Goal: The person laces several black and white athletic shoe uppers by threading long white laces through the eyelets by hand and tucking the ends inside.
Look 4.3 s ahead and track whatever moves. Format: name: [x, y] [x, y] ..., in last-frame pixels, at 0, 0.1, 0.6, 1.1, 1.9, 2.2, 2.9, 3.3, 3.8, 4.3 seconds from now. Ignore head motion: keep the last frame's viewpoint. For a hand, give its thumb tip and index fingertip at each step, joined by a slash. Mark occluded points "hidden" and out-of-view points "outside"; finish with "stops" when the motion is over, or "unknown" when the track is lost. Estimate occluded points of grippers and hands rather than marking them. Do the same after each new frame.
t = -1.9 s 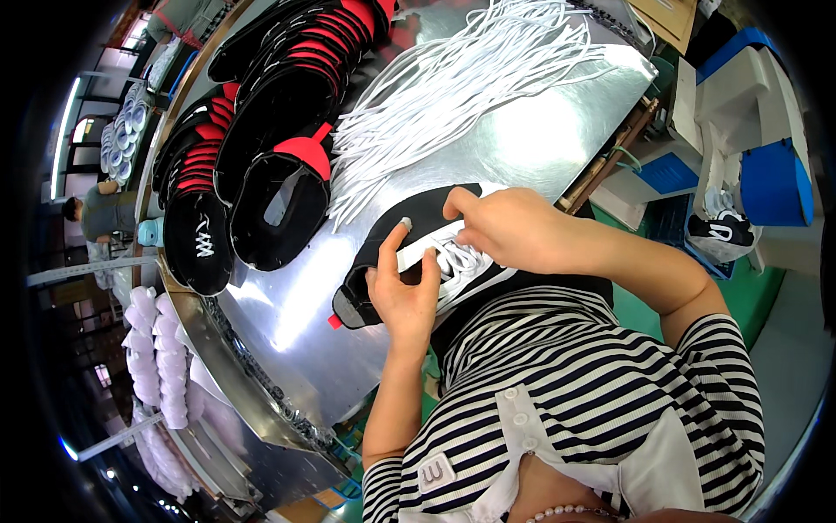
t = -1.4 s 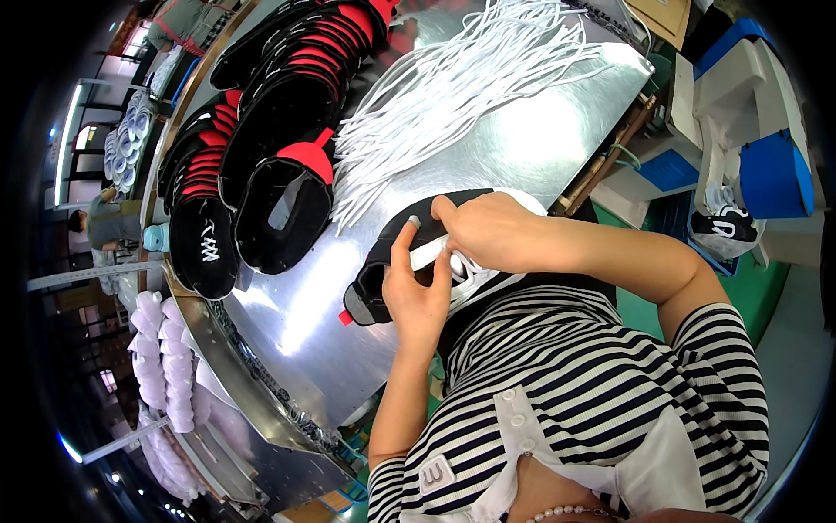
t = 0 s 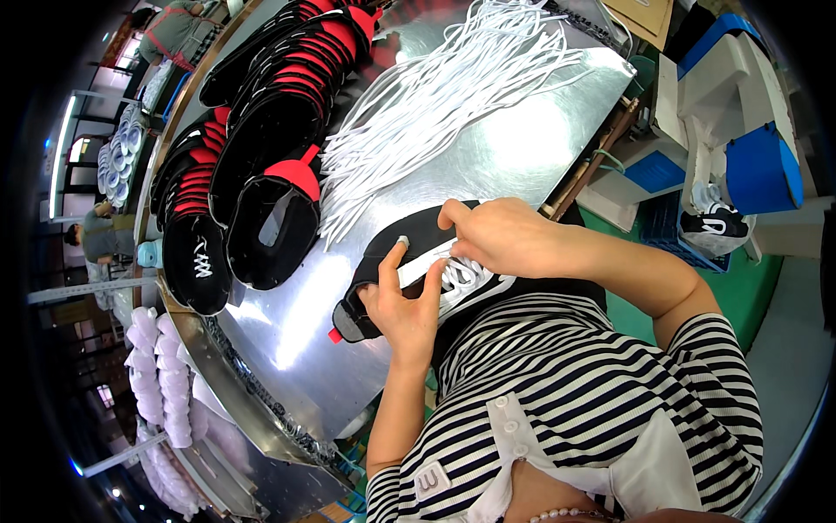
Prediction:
black and white shoe upper: [425, 259] [422, 259] [424, 261] [415, 254] [422, 254] [424, 235] [411, 246] [407, 244] [408, 243] [417, 254]
white shoelace: [461, 275] [462, 276] [457, 290] [447, 263] [433, 260] [422, 258] [425, 239] [417, 232] [423, 237] [435, 239]
small lacing hook tool: hidden hidden hidden [458, 217] [438, 249] [461, 361] [461, 250] [447, 241] [448, 258] [458, 184]
left hand: [442, 265]/[403, 246] [442, 265]/[403, 247] [435, 268]/[412, 244] [424, 254]/[378, 231] [415, 253]/[400, 237] [391, 227]/[384, 215] [422, 280]/[406, 267] [424, 268]/[407, 263] [430, 273]/[417, 263] [438, 277]/[426, 270]
right hand: [456, 252]/[453, 223] [458, 252]/[453, 224] [447, 262]/[437, 232] [446, 231]/[442, 214] [440, 257]/[432, 253] [441, 360]/[435, 358] [432, 263]/[436, 261] [428, 254]/[430, 242] [442, 264]/[451, 256] [443, 198]/[441, 188]

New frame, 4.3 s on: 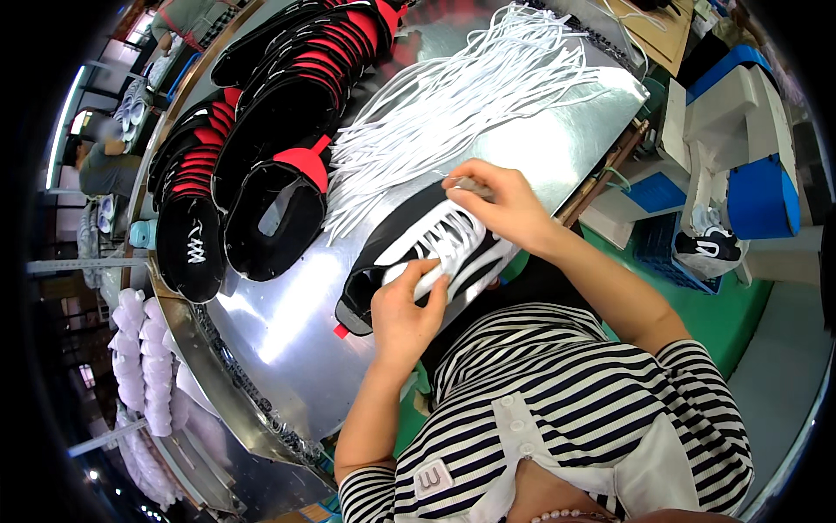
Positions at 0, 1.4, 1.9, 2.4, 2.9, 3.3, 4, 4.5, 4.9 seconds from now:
black and white shoe upper: [428, 255] [400, 291] [195, 288] [200, 273] stops
black and white shoe upper: [276, 214] [276, 214] [276, 214] [280, 214] [301, 310] [336, 295] [360, 284] [360, 287] [357, 292]
white shoelace: [444, 242] [421, 254] [283, 265] [202, 273] stops
white shoelace: hidden hidden hidden hidden [372, 204] [431, 267] [419, 275] [405, 296] [409, 296]
small lacing hook tool: [473, 188] [449, 200] [448, 234] [372, 186] [375, 154] [497, 244] [417, 238] [425, 272] [415, 258]
left hand: [446, 280]/[433, 272] [384, 343]/[379, 315] [212, 244]/[195, 246] [252, 253]/[245, 251] [392, 327]/[378, 305] [338, 299]/[323, 291] [357, 260]/[388, 254] [370, 268]/[385, 275] [381, 273]/[387, 263]
right hand: [457, 201]/[455, 191] [436, 216]/[437, 211] [433, 243]/[433, 233] [368, 194]/[367, 186] [369, 170]/[348, 177] [476, 256]/[477, 255] [398, 257]/[401, 264] [404, 283]/[413, 274] [410, 267]/[413, 256]

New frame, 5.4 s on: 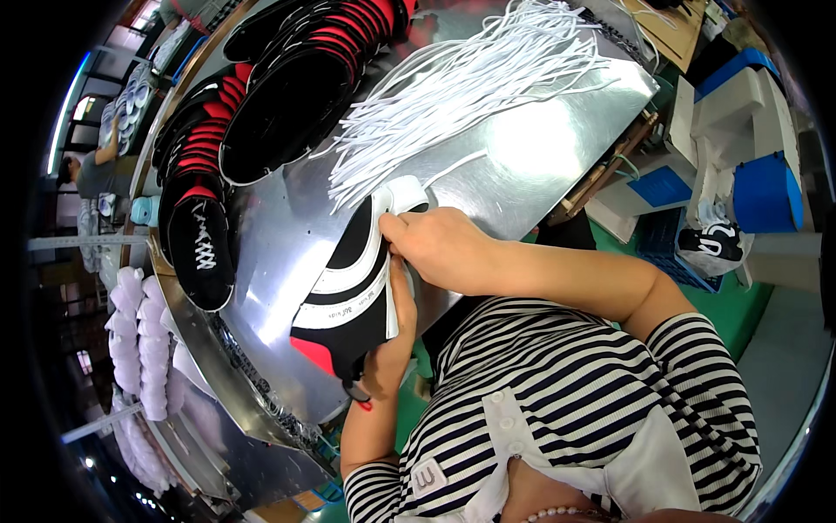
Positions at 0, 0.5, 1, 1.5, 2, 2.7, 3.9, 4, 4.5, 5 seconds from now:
black and white shoe upper: [363, 281] [341, 270] [316, 241] [305, 211] [373, 226] [385, 226] [395, 213] [399, 220] [382, 236] [370, 249]
white shoelace: [438, 177] [392, 266] [372, 246] [355, 241] [473, 225] [408, 193] [443, 181] [444, 183] [446, 264] [435, 267]
small lacing hook tool: [422, 199] [419, 170] [408, 223] [408, 264] [561, 267] [411, 142] hidden hidden [484, 143] [461, 183]
left hand: [397, 263]/[389, 236] [363, 251]/[367, 250] [359, 271]/[350, 254] [339, 253]/[326, 235] [380, 249]/[370, 234] [402, 232]/[391, 219] [407, 228]/[401, 212] [411, 232]/[407, 213] [409, 273]/[415, 257] [416, 263]/[420, 267]
right hand: [399, 251]/[402, 239] [396, 205]/[397, 170] [387, 235]/[388, 233] [399, 299]/[400, 294] [545, 289]/[547, 283] [385, 158]/[389, 156] [436, 222]/[438, 207] [432, 228]/[431, 210] [465, 192]/[469, 162] [437, 216]/[442, 176]

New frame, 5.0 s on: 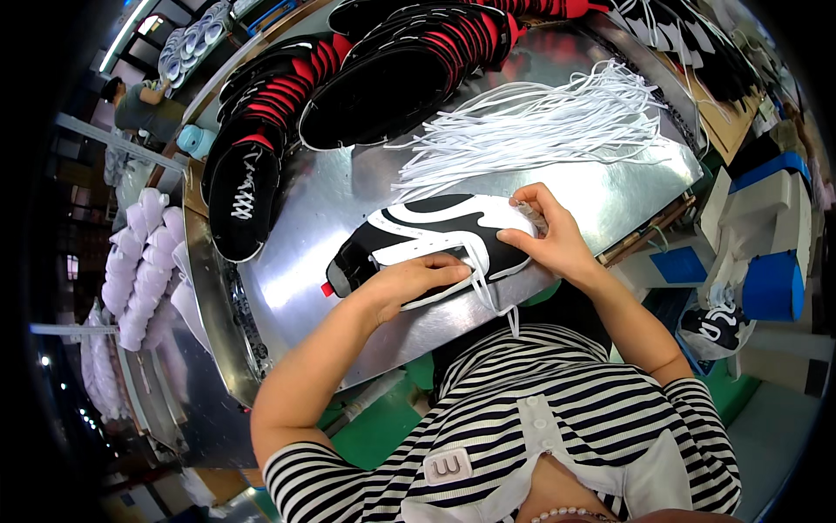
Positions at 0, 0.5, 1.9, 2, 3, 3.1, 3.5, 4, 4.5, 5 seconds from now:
black and white shoe upper: [434, 246] [451, 247] [476, 228] [475, 229] [460, 250] [460, 252] [462, 251] [458, 261] stops
white shoelace: [483, 281] [492, 275] [502, 248] [504, 253] [497, 264] [497, 266] [501, 273] [497, 284] [502, 274] [443, 243]
small lacing hook tool: [530, 213] [543, 220] [521, 224] [515, 223] [507, 237] [506, 239] [514, 248] [504, 228] [494, 210] hidden
left hand: [470, 272]/[469, 277] [463, 249]/[464, 251] [489, 219]/[484, 214] [482, 221]/[476, 215] [476, 241]/[481, 260] [478, 241]/[483, 259] [481, 243]/[479, 258] [479, 267]/[479, 261] [484, 258]/[476, 248] [270, 300]/[258, 271]
right hand: [502, 236]/[514, 202] [515, 229]/[527, 213] [502, 233]/[494, 220] [500, 229]/[492, 220] [492, 249]/[498, 224] [493, 250]/[498, 225] [507, 254]/[510, 240] [490, 253]/[499, 235] [495, 213]/[489, 206] [482, 211]/[485, 202]

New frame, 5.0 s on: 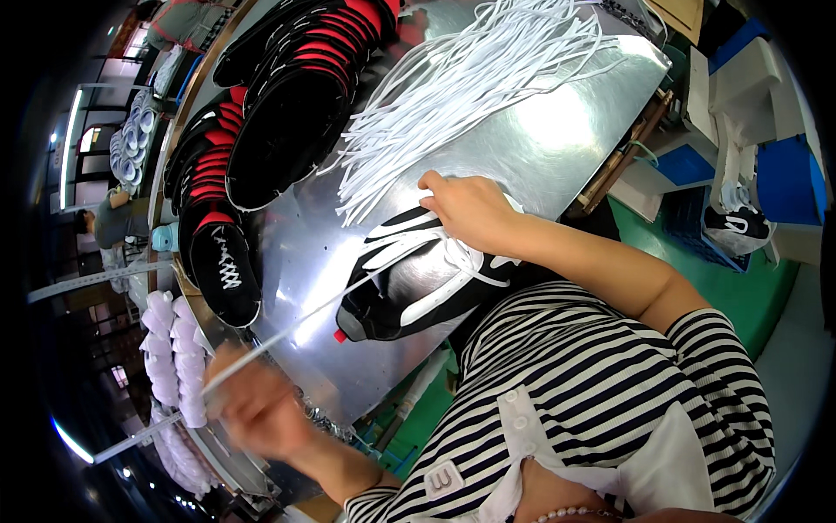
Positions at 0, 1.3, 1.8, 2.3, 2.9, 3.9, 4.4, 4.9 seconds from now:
white shoelace: [379, 272] [439, 258] [453, 254] [450, 245] [451, 245] [426, 282] [460, 274] [464, 278]
small lacing hook tool: hidden [461, 258] [473, 228] [470, 273] [464, 277] [435, 265] [439, 229] [450, 236]
left hand: [247, 397]/[232, 375] [443, 288]/[423, 287] [440, 280]/[419, 279] [444, 280]/[422, 279] [447, 283]/[430, 284] [456, 299]/[446, 301] [430, 269]/[396, 247] [434, 266]/[409, 248]
right hand: [424, 204]/[427, 190] [445, 270]/[451, 266] [461, 240]/[460, 233] [476, 278]/[480, 272] [468, 278]/[474, 279] [435, 269]/[422, 257] [424, 253]/[421, 242] [435, 258]/[430, 244]

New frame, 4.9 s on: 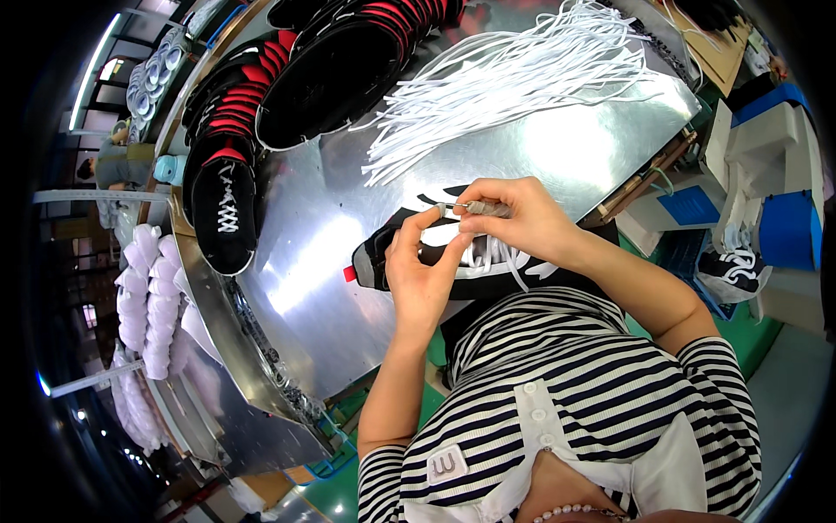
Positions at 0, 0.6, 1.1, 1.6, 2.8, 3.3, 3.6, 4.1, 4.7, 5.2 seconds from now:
black and white shoe upper: [451, 246] [454, 243] [454, 221] [465, 208] [456, 185] [449, 200] [448, 207] [457, 200] [460, 210] [446, 205]
white shoelace: [490, 251] [481, 254] [488, 219] [471, 209] [494, 206] [485, 193] [488, 185] [488, 182] [485, 190] [469, 236]
small lacing hook tool: [485, 208] [480, 231] [528, 194] [530, 191] [527, 203] [522, 194] [504, 160] [527, 217] [495, 221] [476, 223]
left hand: [459, 237]/[437, 215] [461, 241]/[440, 212] [444, 227]/[419, 197] [425, 238]/[404, 208] [482, 221]/[472, 209] [466, 223]/[463, 209] [471, 228]/[466, 208] [481, 221]/[460, 213] [490, 238]/[477, 233] [471, 250]/[470, 242]
right hand: [467, 225]/[463, 213] [489, 239]/[493, 225] [514, 202]/[512, 191] [510, 203]/[518, 187] [503, 216]/[502, 209] [502, 210]/[499, 200] [489, 167]/[487, 152] [518, 221]/[523, 212] [493, 222]/[503, 215] [508, 228]/[488, 208]

